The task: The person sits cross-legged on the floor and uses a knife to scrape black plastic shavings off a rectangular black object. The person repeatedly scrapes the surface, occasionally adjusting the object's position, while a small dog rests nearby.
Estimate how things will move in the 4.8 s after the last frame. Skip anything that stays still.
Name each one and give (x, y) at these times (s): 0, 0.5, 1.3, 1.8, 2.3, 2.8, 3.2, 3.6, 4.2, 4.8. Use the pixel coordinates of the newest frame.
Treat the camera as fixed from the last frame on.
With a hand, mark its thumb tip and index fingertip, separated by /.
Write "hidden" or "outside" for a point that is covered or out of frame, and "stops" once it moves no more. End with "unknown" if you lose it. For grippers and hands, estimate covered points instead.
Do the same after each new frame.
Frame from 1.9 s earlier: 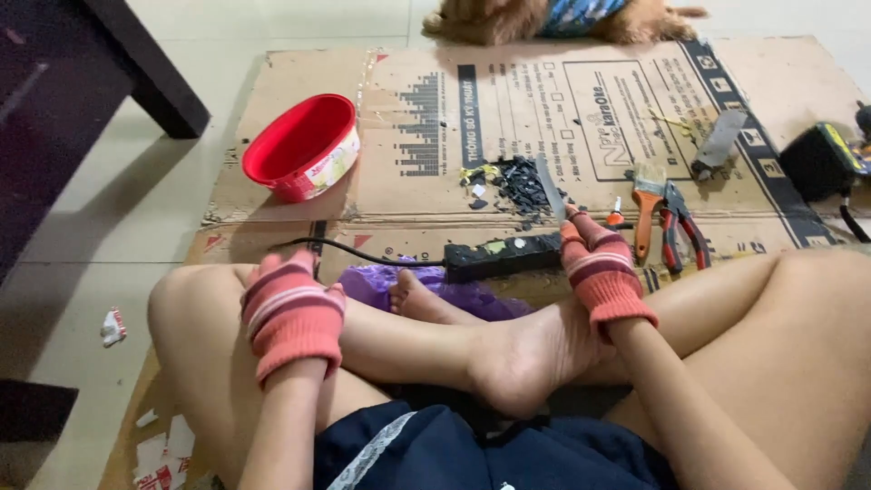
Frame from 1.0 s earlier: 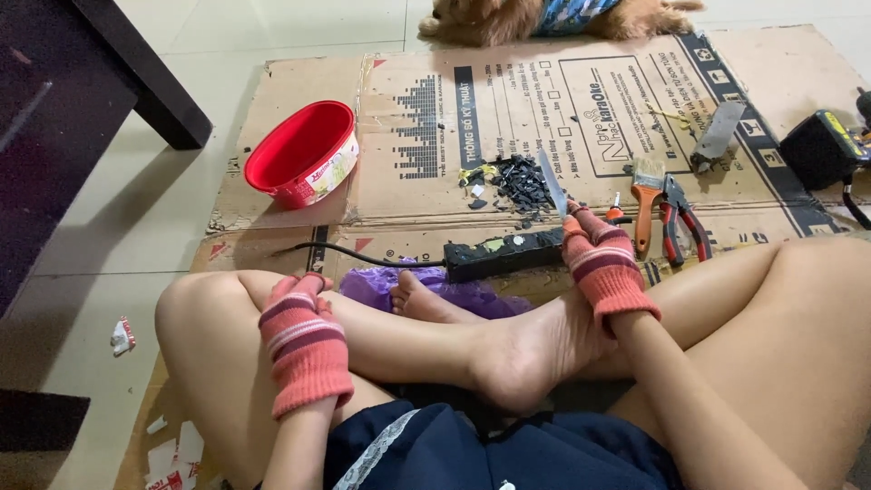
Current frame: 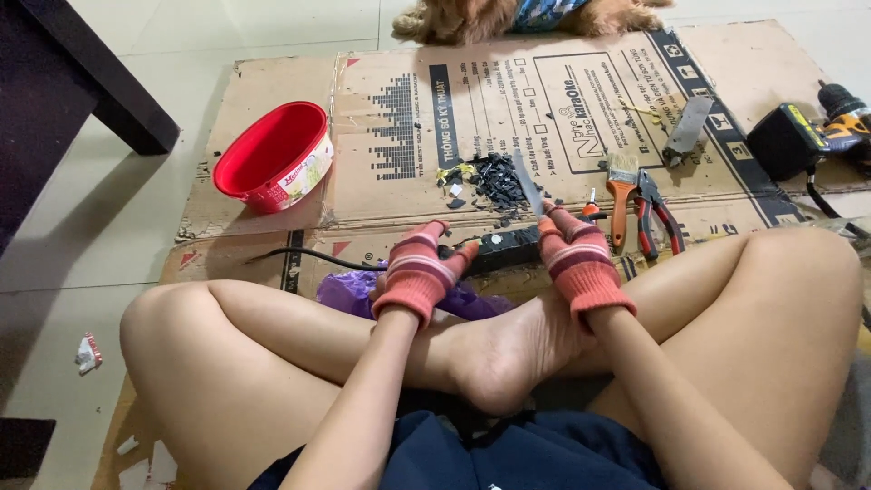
small knife with yellow handle: (539, 211) (543, 219) (530, 261) (531, 259) (531, 240) (608, 218) (568, 240) (558, 230) stops
black rectangular block with cord: (497, 250) (497, 244) (521, 244) (522, 243) (518, 242) (522, 262) (520, 248) stops
left hand: (471, 241)/(447, 228) (483, 243)/(453, 236) (509, 257)/(473, 239) (504, 257)/(473, 243) (504, 258)/(474, 240) (493, 272)/(473, 252) (502, 266)/(472, 244) (492, 266)/(472, 239) (483, 269)/(472, 233) (483, 271)/(472, 233)
right hand: (535, 217)/(540, 205) (546, 240)/(554, 216) (546, 250)/(548, 245) (537, 258)/(542, 236) (541, 249)/(542, 229) (595, 228)/(609, 239) (576, 247)/(584, 253) (565, 242)/(574, 261) (567, 240)/(575, 257) (567, 236)/(583, 255)

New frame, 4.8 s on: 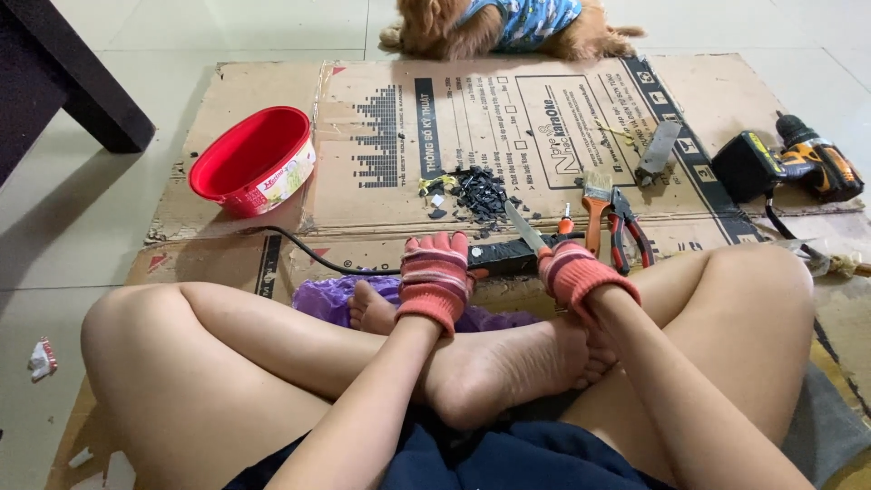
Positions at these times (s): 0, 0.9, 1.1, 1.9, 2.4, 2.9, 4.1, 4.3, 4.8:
small knife with yellow handle: (538, 245) (537, 244) (532, 242) (541, 265) (539, 273) (534, 266) (530, 269) (542, 261) (517, 271)
black rectangular block with cord: (505, 256) (502, 257) (503, 257) (503, 255) (504, 258) (505, 254) (501, 272) (502, 275) (499, 280)
left hand: (467, 279)/(458, 241) (470, 281)/(456, 240) (472, 281)/(458, 240) (470, 279)/(458, 240) (473, 280)/(458, 238) (477, 279)/(459, 237) (475, 289)/(460, 239) (470, 291)/(459, 235) (472, 306)/(483, 239)
right hand: (548, 248)/(562, 267) (551, 256)/(556, 275) (543, 247)/(560, 270) (546, 268)/(547, 262) (549, 277)/(547, 279) (541, 273)/(543, 273) (543, 280)/(560, 289) (547, 272)/(568, 283) (524, 272)/(530, 279)

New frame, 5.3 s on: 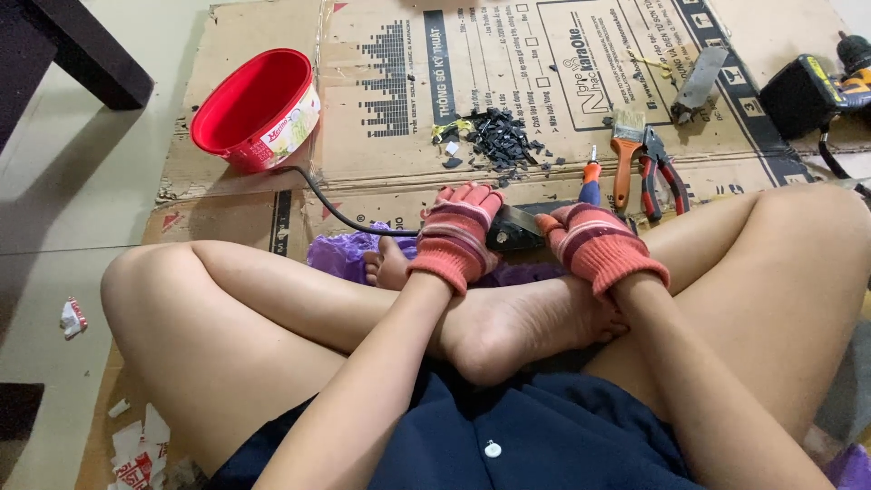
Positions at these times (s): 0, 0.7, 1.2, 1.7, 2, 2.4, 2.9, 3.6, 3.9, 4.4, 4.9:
small knife with yellow handle: (536, 225) (538, 227) (539, 227) (536, 221) (533, 222) (532, 218) (533, 220) (527, 214) (519, 216) (518, 211) (513, 208)
right hand: (540, 213)/(547, 227) (547, 227)/(548, 238) (545, 220)/(550, 226) (538, 210)/(545, 224) (538, 212)/(546, 225) (539, 208)/(544, 221) (539, 209)/(548, 224) (535, 207)/(549, 216) (530, 206)/(543, 210) (531, 217)/(543, 217) (522, 205)/(533, 205)

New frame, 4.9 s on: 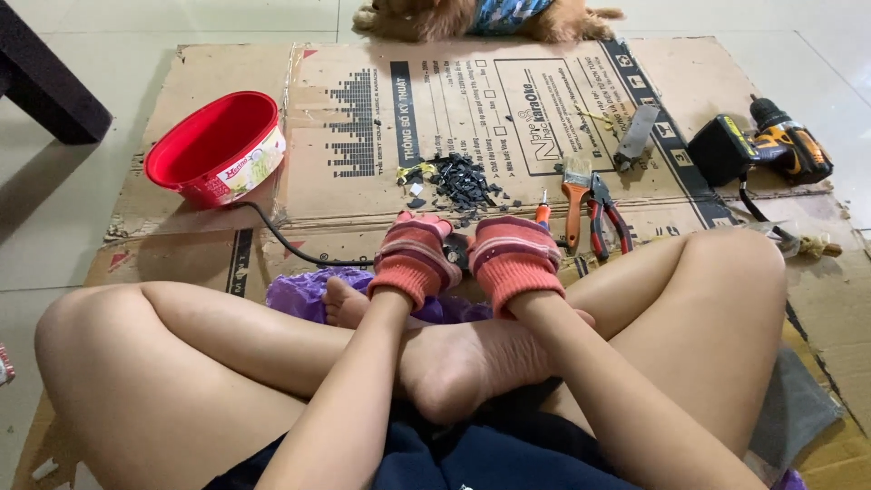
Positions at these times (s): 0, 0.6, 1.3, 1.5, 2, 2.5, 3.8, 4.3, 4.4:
small knife with yellow handle: (468, 245) (466, 238) (461, 233) (462, 233) (458, 224) (470, 207) (501, 228) (471, 247) (470, 247)
black rectangular block with cord: hidden hidden hidden hidden (457, 255) (465, 255) (470, 232) (463, 234) (461, 235)
right hand: (476, 242)/(488, 242) (476, 231)/(486, 228) (477, 225)/(486, 221) (481, 218)/(489, 214) (477, 225)/(485, 218) (482, 221)/(490, 213) (508, 243)/(518, 246) (483, 254)/(491, 258) (478, 250)/(488, 254)

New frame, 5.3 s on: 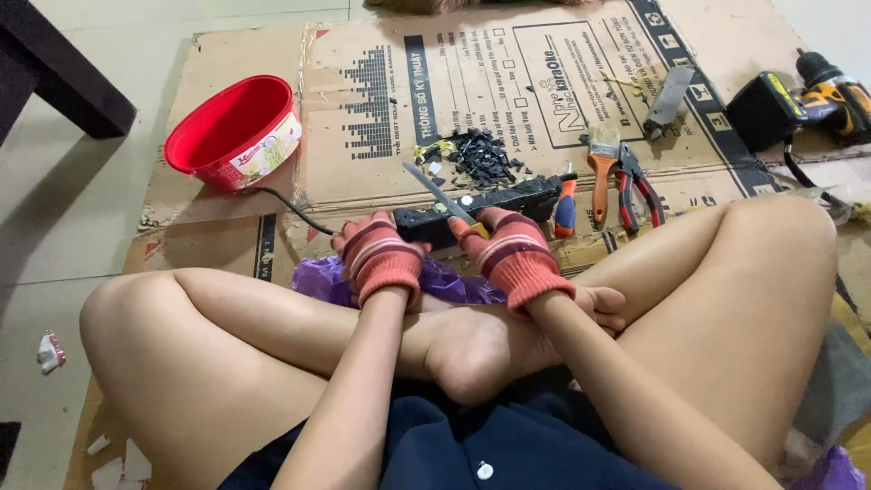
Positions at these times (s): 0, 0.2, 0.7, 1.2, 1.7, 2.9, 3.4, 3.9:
small knife with yellow handle: (456, 210) (457, 208) (460, 203) (461, 202) (501, 194) (429, 241) (435, 246) (530, 144)
black rectangular block with cord: (479, 215) (478, 216) (481, 227) (479, 239) (492, 225) (483, 222) (486, 224) (495, 232)
left hand: (440, 255)/(401, 230) (431, 265)/(397, 246) (418, 272)/(384, 265) (405, 238)/(397, 247) (423, 176)/(409, 211) (419, 257)/(411, 233) (432, 268)/(418, 235) (445, 266)/(428, 233)
right hand: (452, 226)/(474, 229) (456, 224)/(470, 226) (464, 217)/(473, 232) (466, 216)/(476, 220) (488, 207)/(504, 209) (442, 256)/(443, 216) (442, 265)/(437, 220) (526, 171)/(520, 150)

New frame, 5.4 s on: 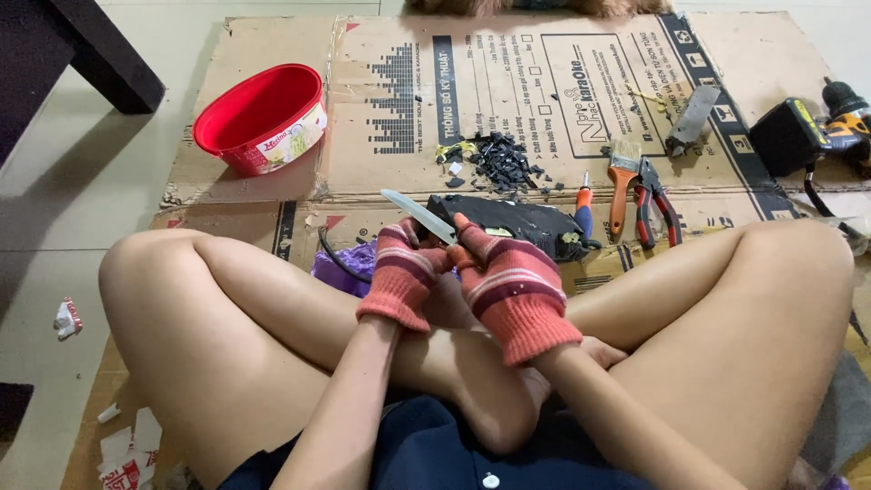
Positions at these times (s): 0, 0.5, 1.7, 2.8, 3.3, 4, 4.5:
small knife with yellow handle: (444, 231) (448, 226) (439, 238) (437, 249) (437, 248) stops
left hand: (458, 242)/(441, 232) (455, 252)/(443, 230) (435, 243)/(435, 230) (438, 259)/(425, 231) (435, 251)/(423, 232) (431, 233)/(424, 223) (432, 261)/(429, 224)
right hand: (459, 257)/(453, 222) (466, 241)/(459, 220) (458, 253)/(445, 227) (457, 266)/(444, 232) (457, 265)/(444, 236) (459, 268)/(446, 237) (457, 238)/(452, 246)

